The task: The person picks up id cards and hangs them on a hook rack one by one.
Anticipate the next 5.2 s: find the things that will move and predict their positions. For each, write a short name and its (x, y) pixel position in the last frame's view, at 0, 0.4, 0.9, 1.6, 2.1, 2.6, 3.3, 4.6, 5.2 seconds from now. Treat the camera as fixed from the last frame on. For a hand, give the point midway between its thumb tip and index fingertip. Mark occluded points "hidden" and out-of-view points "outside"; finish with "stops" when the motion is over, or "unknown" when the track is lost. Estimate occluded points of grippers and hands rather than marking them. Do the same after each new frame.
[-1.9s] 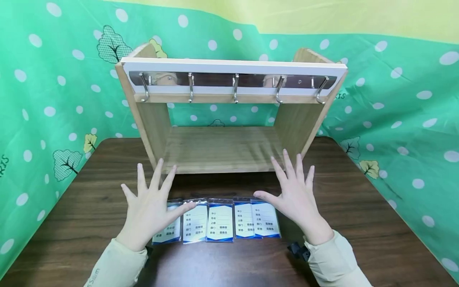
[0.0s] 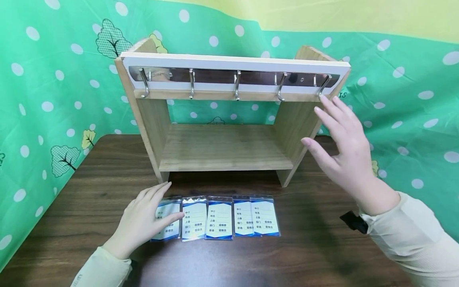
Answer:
blue and white ID card in clear sleeve: (166, 220) (166, 220) (166, 220) (166, 220) (166, 220) (166, 220) (167, 221) (167, 220) (164, 204)
left hand: (183, 199) (179, 202) (180, 203) (175, 207) (170, 208) (169, 211) (169, 213) (167, 213) (164, 198)
right hand: (318, 124) (330, 97) (347, 58) (345, 58) stops

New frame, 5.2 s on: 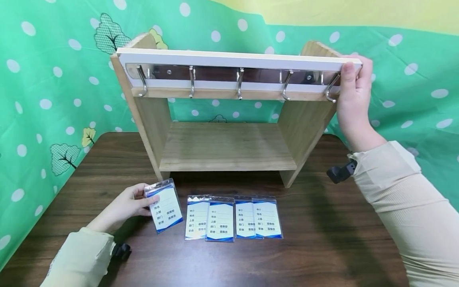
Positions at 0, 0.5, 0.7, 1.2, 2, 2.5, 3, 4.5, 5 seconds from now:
blue and white ID card in clear sleeve: (164, 206) (163, 194) (162, 188) (158, 171) (150, 140) (146, 125) (144, 126) (152, 116) (152, 116)
left hand: (164, 198) (163, 180) (163, 172) (159, 149) (145, 112) (140, 96) (144, 93) (133, 107) (148, 136)

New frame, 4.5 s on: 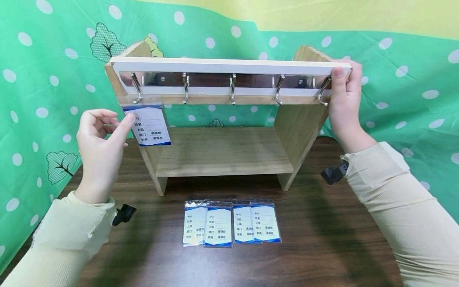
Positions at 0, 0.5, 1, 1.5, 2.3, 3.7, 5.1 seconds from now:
left hand: (128, 114) (143, 141) (159, 163) (171, 178) (186, 191) (196, 214) (192, 211)

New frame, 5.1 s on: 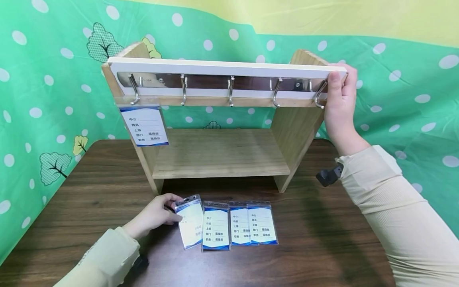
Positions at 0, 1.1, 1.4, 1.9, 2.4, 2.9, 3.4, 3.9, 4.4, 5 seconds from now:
blue and white ID card in clear sleeve: (191, 222) (190, 206) (182, 207) (187, 211) (190, 215) (194, 217) (197, 216) (199, 213) (201, 205) (195, 185)
left hand: (189, 212) (189, 191) (190, 188) (196, 189) (203, 195) (208, 198) (213, 197) (215, 193) (215, 185) (208, 163)

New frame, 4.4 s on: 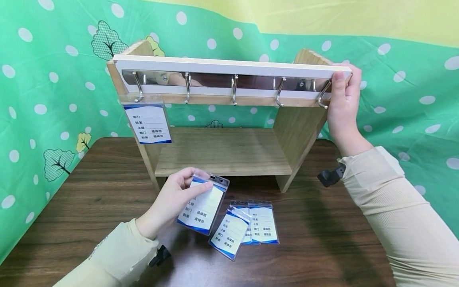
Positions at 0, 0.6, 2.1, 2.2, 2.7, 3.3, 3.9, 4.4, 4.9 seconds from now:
blue and white ID card in clear sleeve: (203, 203) (197, 183) (188, 135) (188, 135) (188, 132) (189, 131) (187, 134) (189, 134) (190, 131)
left hand: (217, 184) (210, 161) (187, 104) (186, 103) (188, 100) (192, 99) (190, 98) (194, 98) (195, 98)

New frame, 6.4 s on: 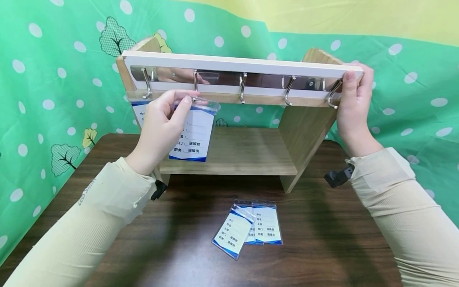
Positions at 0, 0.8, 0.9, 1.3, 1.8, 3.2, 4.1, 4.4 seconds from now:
left hand: (200, 95) (199, 95) (199, 94) (200, 93) (200, 92) (194, 117) (202, 151) (209, 158)

